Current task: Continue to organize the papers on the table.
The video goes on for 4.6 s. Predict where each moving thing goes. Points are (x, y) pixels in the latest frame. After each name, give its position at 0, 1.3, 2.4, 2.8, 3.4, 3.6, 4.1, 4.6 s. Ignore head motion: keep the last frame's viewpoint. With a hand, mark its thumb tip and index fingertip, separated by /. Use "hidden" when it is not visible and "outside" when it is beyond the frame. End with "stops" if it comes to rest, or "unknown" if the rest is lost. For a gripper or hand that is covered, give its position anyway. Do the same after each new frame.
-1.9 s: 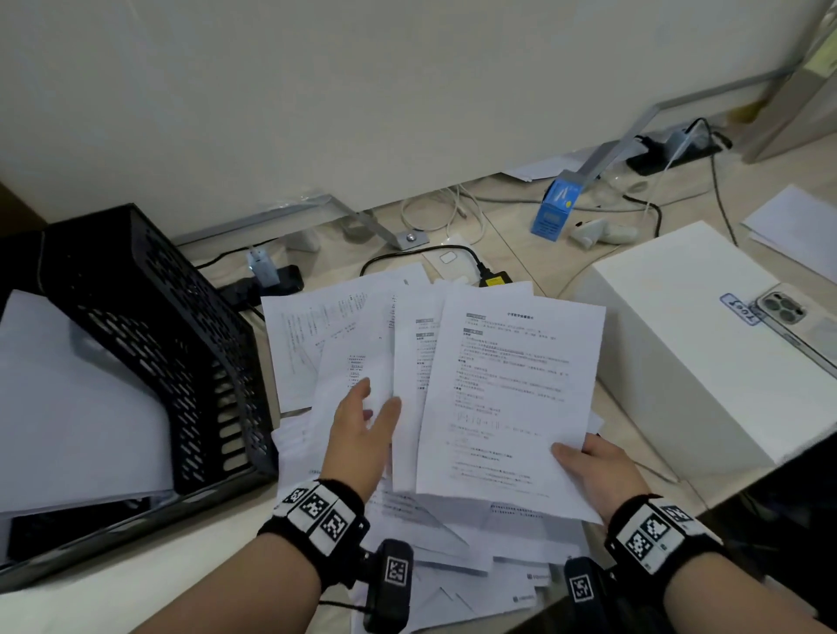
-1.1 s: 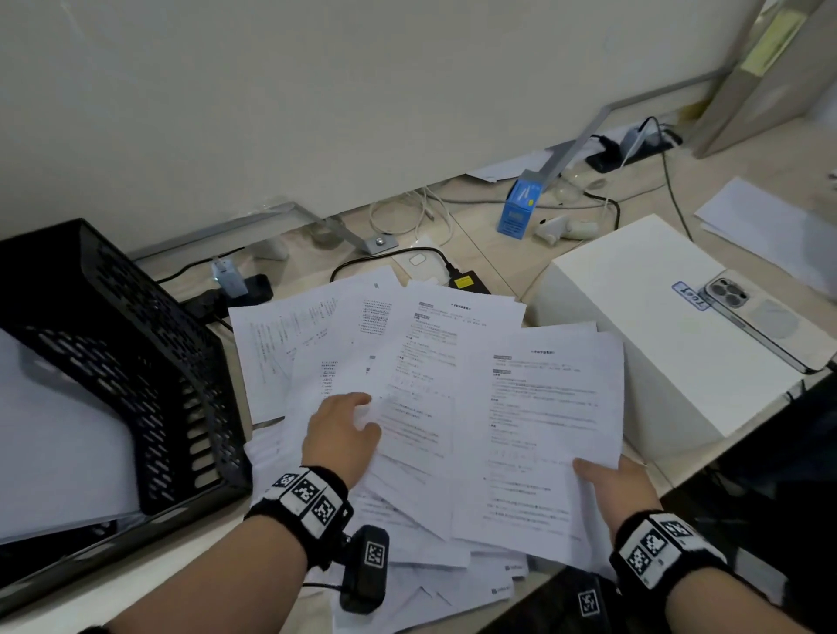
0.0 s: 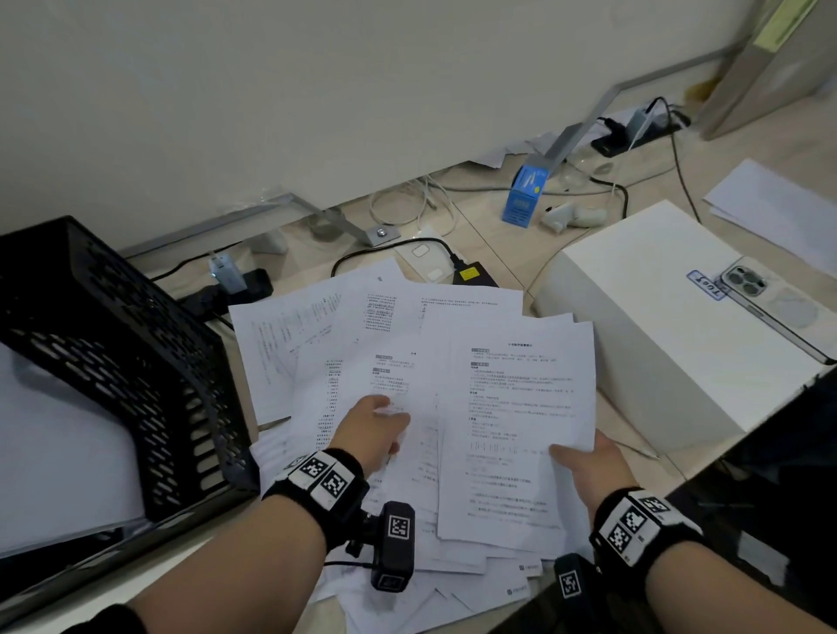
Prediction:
stack of printed worksheets with headings: (517, 431) (451, 424) (487, 405) (475, 421) (461, 426) (441, 443) (460, 458) (474, 446)
left hand: (402, 412)/(392, 398) (361, 436)/(368, 424) (328, 427)/(341, 429) (362, 434)/(373, 433) (360, 417)/(375, 423) (393, 440)/(394, 429) (411, 453)/(413, 424) (420, 475)/(434, 439)
right hand: (553, 452)/(554, 430) (502, 447)/(500, 415) (526, 423)/(527, 405) (519, 435)/(516, 419) (508, 436)/(505, 414) (485, 447)/(483, 430) (495, 476)/(487, 440) (527, 471)/(526, 422)

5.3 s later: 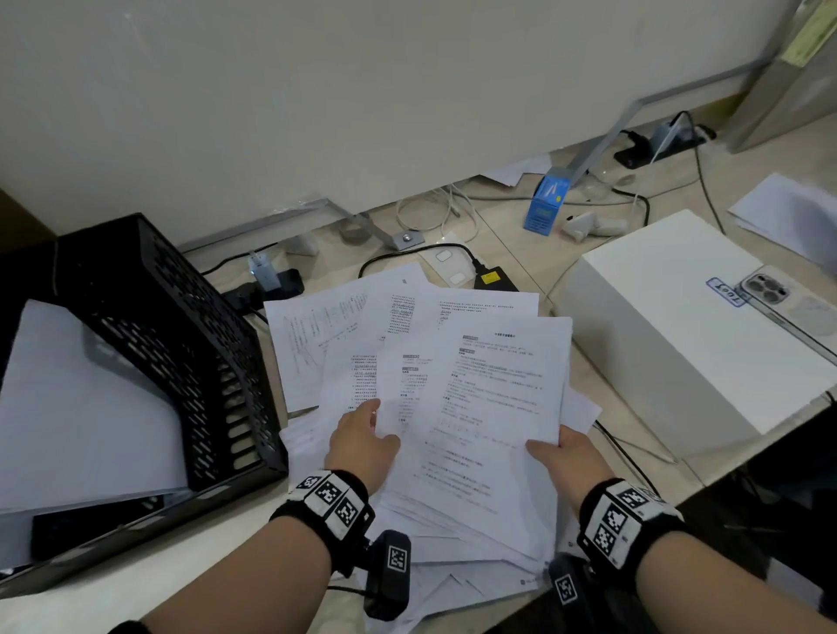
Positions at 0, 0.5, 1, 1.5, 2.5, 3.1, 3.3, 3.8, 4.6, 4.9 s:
stack of printed worksheets with headings: (487, 425) (494, 417) (457, 420) (459, 443) (454, 443) (440, 317) (447, 289) (422, 425) (365, 417) (387, 388)
left hand: (389, 434)/(377, 403) (371, 422)/(376, 433) (371, 424)/(374, 406) (367, 417)/(378, 412) (397, 417)/(396, 411) (383, 366)/(387, 348) (381, 357)/(385, 333) (357, 361)/(358, 360) (333, 447)/(337, 436) (354, 414)/(356, 400)
right hand: (529, 444)/(521, 432) (547, 438)/(538, 420) (513, 435)/(507, 411) (513, 434)/(506, 419) (509, 435)/(499, 413) (490, 383)/(483, 372) (490, 367)/(485, 347) (476, 412)/(469, 398) (532, 403)/(531, 395) (480, 409)/(479, 394)

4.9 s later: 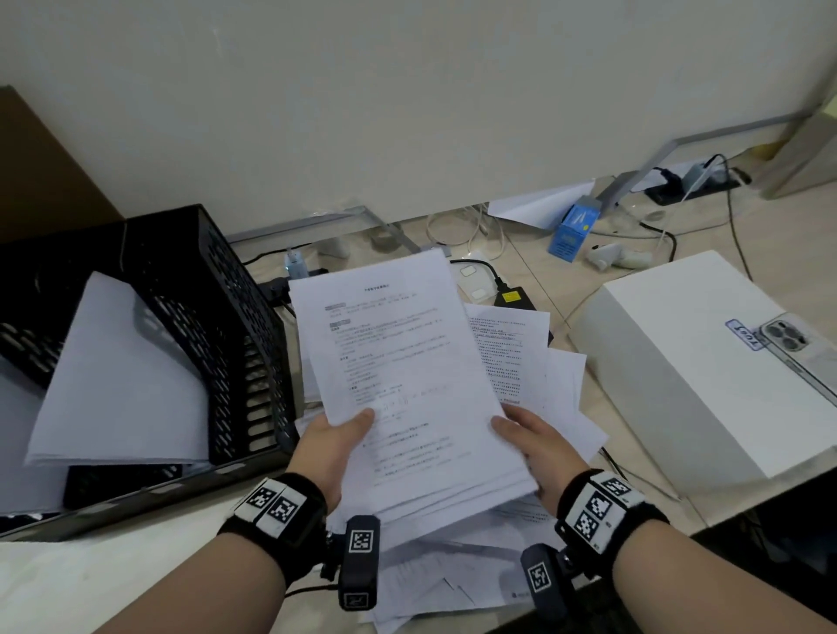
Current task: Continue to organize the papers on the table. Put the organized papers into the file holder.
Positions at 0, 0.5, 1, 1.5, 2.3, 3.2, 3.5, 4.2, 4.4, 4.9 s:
stack of printed worksheets with headings: (403, 390) (458, 389) (481, 363) (491, 395) (436, 422) (188, 459) (134, 490) (36, 415) (38, 397) (30, 339)
left hand: (369, 410)/(372, 398) (379, 379)/(381, 366) (392, 373)/(394, 354) (406, 402)/(400, 380) (375, 373)/(373, 395) (105, 565)/(102, 520) (57, 504)/(71, 468) (76, 472)/(96, 447) (65, 481)/(96, 440) outside/(34, 421)
right hand: (489, 420)/(490, 407) (534, 419)/(534, 403) (569, 397)/(566, 380) (568, 405)/(569, 396) (510, 394)/(530, 326) (203, 499)/(220, 502) (112, 571)/(104, 499) (76, 497)/(25, 401) (93, 469)/(69, 381) (41, 472)/(48, 373)

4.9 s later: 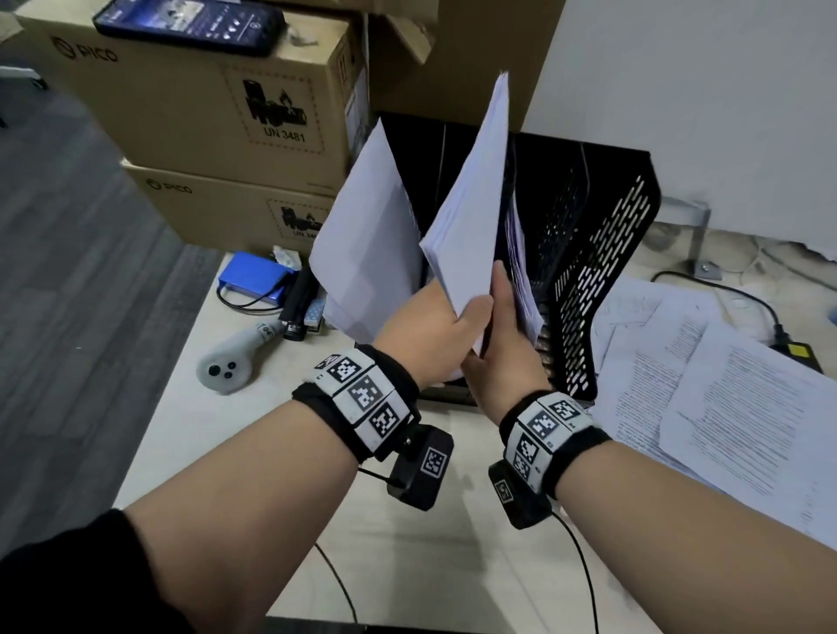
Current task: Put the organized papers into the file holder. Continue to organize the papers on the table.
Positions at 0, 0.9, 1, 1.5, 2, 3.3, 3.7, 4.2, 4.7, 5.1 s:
stack of printed worksheets with headings: (471, 222) (464, 240) (475, 250) (428, 249) stops
stack of densely printed pages: (752, 418) (752, 418) (752, 418) (752, 418) (752, 418) outside (794, 531) (793, 496) (721, 476) (693, 489)
left hand: (487, 295)/(484, 300) (468, 326)/(466, 329) (463, 340)/(457, 331) (588, 425)/(577, 453) (704, 454)/(695, 439) (699, 455)/(695, 426) (720, 478)/(729, 468) (620, 405)/(607, 372) (665, 425)/(631, 413) (664, 470)/(657, 465)
right hand: (451, 342)/(500, 262) (481, 358)/(503, 287) (478, 362)/(489, 298) (612, 421)/(595, 415) outside outside outside outside (791, 508)/(791, 497) (766, 513)/(768, 494)

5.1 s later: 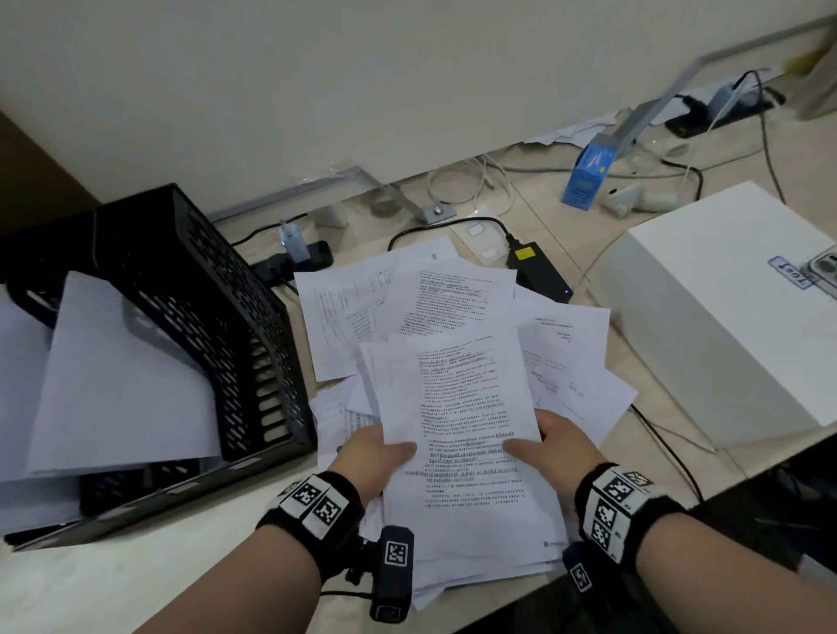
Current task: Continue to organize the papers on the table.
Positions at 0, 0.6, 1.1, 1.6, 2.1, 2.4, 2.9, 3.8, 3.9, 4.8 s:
stack of densely printed pages: (460, 444) (553, 388) (538, 383) (512, 389) (527, 416) (588, 407) (601, 402) (571, 394) (573, 392) (487, 338)
two-column printed sheet: hidden hidden hidden hidden (375, 411) (375, 411) (432, 457) (409, 357) (396, 342) hidden
left hand: (413, 447)/(414, 442) (384, 376)/(383, 356) (391, 370)/(371, 346) (405, 403)/(418, 409) (430, 455)/(440, 446) (379, 420)/(378, 396) (382, 415)/(376, 418) (355, 395)/(370, 388) (346, 390)/(354, 374) (427, 366)/(436, 353)
right hand: (506, 441)/(497, 424) (587, 397)/(587, 394) (581, 390)/(580, 388) (549, 399)/(550, 391) (574, 428)/(569, 411) (630, 417)/(632, 400) (644, 417)/(644, 404) (605, 411)/(603, 389) (607, 407)/(607, 386) (542, 400)/(535, 386)

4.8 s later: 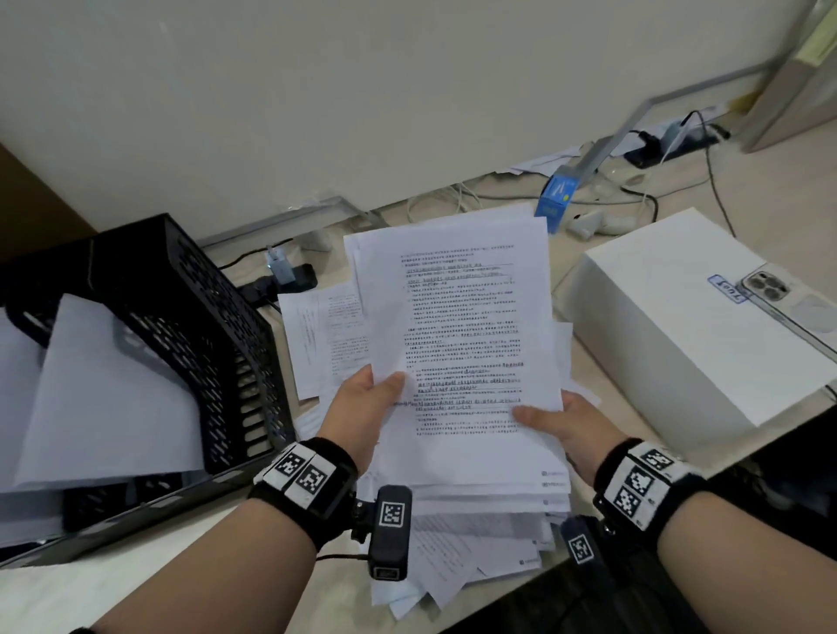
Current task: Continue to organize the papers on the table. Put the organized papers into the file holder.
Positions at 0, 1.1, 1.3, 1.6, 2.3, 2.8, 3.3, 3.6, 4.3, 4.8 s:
stack of densely printed pages: (460, 353) (490, 333) (478, 339) (468, 370) (453, 383) (464, 386) (353, 343) (270, 347) (219, 340) (260, 316)
sheaf of white papers: (111, 399) (111, 399) (111, 399) (111, 399) (111, 399) (111, 399) (111, 399) (111, 399) (95, 401) (102, 382)
left hand: (401, 378)/(410, 367) (388, 398)/(338, 394) (398, 391)/(408, 385) (398, 411)/(402, 395) (373, 389)/(367, 369) (380, 398)/(389, 395) (270, 396)/(277, 389) (201, 455)/(211, 440) (105, 453)/(130, 490) (124, 460)/(100, 397)
right hand: (506, 408)/(502, 396) (513, 350)/(524, 367) (495, 372)/(491, 380) (516, 366)/(508, 357) (536, 375)/(536, 365) (526, 398)/(524, 393) (441, 348)/(436, 339) (302, 406)/(312, 434) (247, 386)/(253, 394) (271, 375)/(291, 384)

